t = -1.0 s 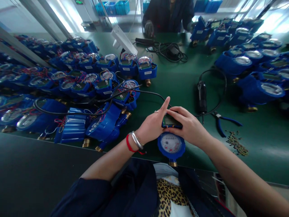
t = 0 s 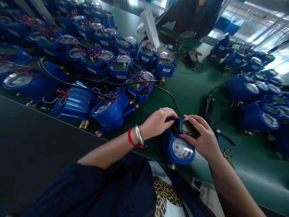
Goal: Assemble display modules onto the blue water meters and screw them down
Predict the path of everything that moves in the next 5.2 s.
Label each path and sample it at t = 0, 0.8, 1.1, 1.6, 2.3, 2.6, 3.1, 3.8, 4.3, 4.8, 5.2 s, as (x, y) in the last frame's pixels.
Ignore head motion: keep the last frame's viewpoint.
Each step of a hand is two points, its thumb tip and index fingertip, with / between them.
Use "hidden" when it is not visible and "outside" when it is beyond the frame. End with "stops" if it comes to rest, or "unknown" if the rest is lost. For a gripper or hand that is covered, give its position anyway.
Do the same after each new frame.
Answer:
left hand: (174, 122)/(178, 120) (176, 120)/(180, 119) (178, 120)/(178, 121) (174, 120)/(176, 121) (183, 135)/(189, 124) (186, 140)/(195, 134) (184, 138)/(191, 135) (182, 134)/(189, 133) (178, 132)/(183, 131) (183, 135)/(189, 132) (186, 136)/(192, 133)
right hand: (180, 133)/(184, 116) (182, 134)/(186, 117) (182, 134)/(186, 117) (181, 134)/(185, 117) (180, 134)/(183, 117) (181, 133)/(185, 116) (182, 134)/(184, 116) (208, 136)/(202, 122) (206, 132)/(200, 120) (192, 137)/(195, 118) (191, 136)/(191, 119)

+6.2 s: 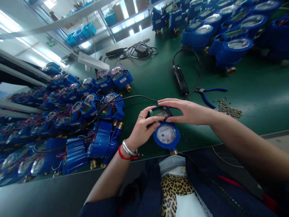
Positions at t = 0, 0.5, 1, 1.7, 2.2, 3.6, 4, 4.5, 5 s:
left hand: (159, 124)/(164, 118) (159, 122)/(165, 117) (159, 122)/(163, 113) (159, 121)/(164, 116) (160, 120)/(154, 100) (161, 119)/(149, 99) (158, 118)/(151, 99) (155, 118)/(152, 101) (157, 118)/(154, 100)
right hand: (167, 121)/(157, 105) (164, 122)/(157, 105) (163, 120)/(156, 106) (162, 119)/(155, 104) (160, 121)/(154, 106) (163, 110)/(160, 99) (164, 112)/(161, 104) (178, 108)/(170, 110) (163, 113)/(162, 118)

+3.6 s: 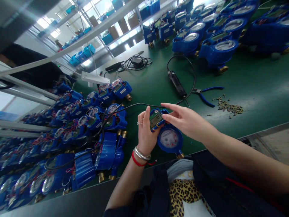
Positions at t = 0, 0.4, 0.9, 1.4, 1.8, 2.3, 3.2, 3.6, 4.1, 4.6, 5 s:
LCD display module in blue holder: (156, 119) (156, 120) (157, 120) (159, 121) (161, 122) (160, 122) (165, 122) (165, 121) (161, 119) stops
left hand: (162, 124)/(149, 107) (159, 123)/(150, 106) (157, 123)/(151, 107) (158, 123)/(153, 107) (159, 124)/(155, 107) (163, 124)/(146, 105) (158, 127)/(144, 110) (155, 127)/(143, 109) (154, 126)/(150, 110) (156, 124)/(156, 114) (159, 125)/(156, 114)
right hand: (163, 115)/(159, 105) (164, 117)/(160, 109) (176, 111)/(169, 114) (163, 117)/(163, 123) (165, 127)/(159, 106) (167, 127)/(158, 112) (174, 127)/(158, 112) (177, 125)/(157, 112) (171, 121)/(154, 110) (160, 127)/(153, 111) (160, 128)/(154, 113)

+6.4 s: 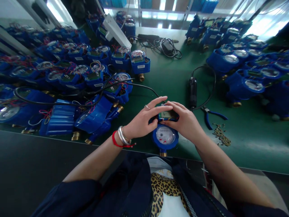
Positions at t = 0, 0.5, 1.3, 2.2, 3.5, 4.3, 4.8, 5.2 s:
left hand: (158, 119)/(172, 108) (165, 122)/(174, 119) (163, 122)/(171, 120) (161, 121)/(170, 119) (163, 123)/(171, 119) (167, 122)/(172, 119) (164, 123)/(172, 120) (164, 123)/(171, 121)
right hand: (163, 121)/(164, 103) (165, 120)/(165, 104) (182, 114)/(175, 105) (179, 112)/(175, 105) (170, 121)/(167, 107) (170, 123)/(168, 107) (169, 122)/(167, 109) (168, 123)/(167, 110)

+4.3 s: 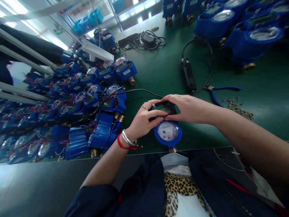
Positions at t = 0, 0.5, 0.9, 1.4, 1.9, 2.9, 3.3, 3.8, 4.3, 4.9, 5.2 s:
left hand: (162, 119)/(167, 114) (160, 121)/(167, 115) (159, 121)/(167, 117) (160, 120)/(168, 114) (159, 119)/(167, 114) (160, 117)/(167, 112) (160, 116)/(167, 111) (159, 117)/(167, 112) (158, 117)/(165, 111) (164, 119)/(164, 108) (164, 116)/(164, 104)
right hand: (165, 119)/(160, 103) (165, 118)/(160, 105) (164, 119)/(160, 106) (175, 106)/(164, 97) (179, 106)/(169, 98) (174, 115)/(166, 97) (173, 117)/(165, 95) (173, 115)/(164, 96) (172, 115)/(163, 96) (170, 111)/(162, 94) (169, 111)/(162, 90)

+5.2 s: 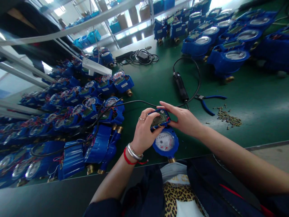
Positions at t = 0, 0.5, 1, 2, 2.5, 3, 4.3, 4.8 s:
left hand: (162, 126)/(161, 115) (160, 125)/(161, 107) (156, 124)/(160, 107) (156, 123)/(160, 110) (156, 123)/(149, 102) (154, 123)/(151, 115) stops
right hand: (166, 121)/(159, 102) (167, 120)/(160, 101) (167, 120)/(163, 109) (164, 118)/(167, 120) (163, 118)/(164, 123) (167, 117)/(165, 114) (170, 133)/(165, 117) (172, 129)/(167, 118)

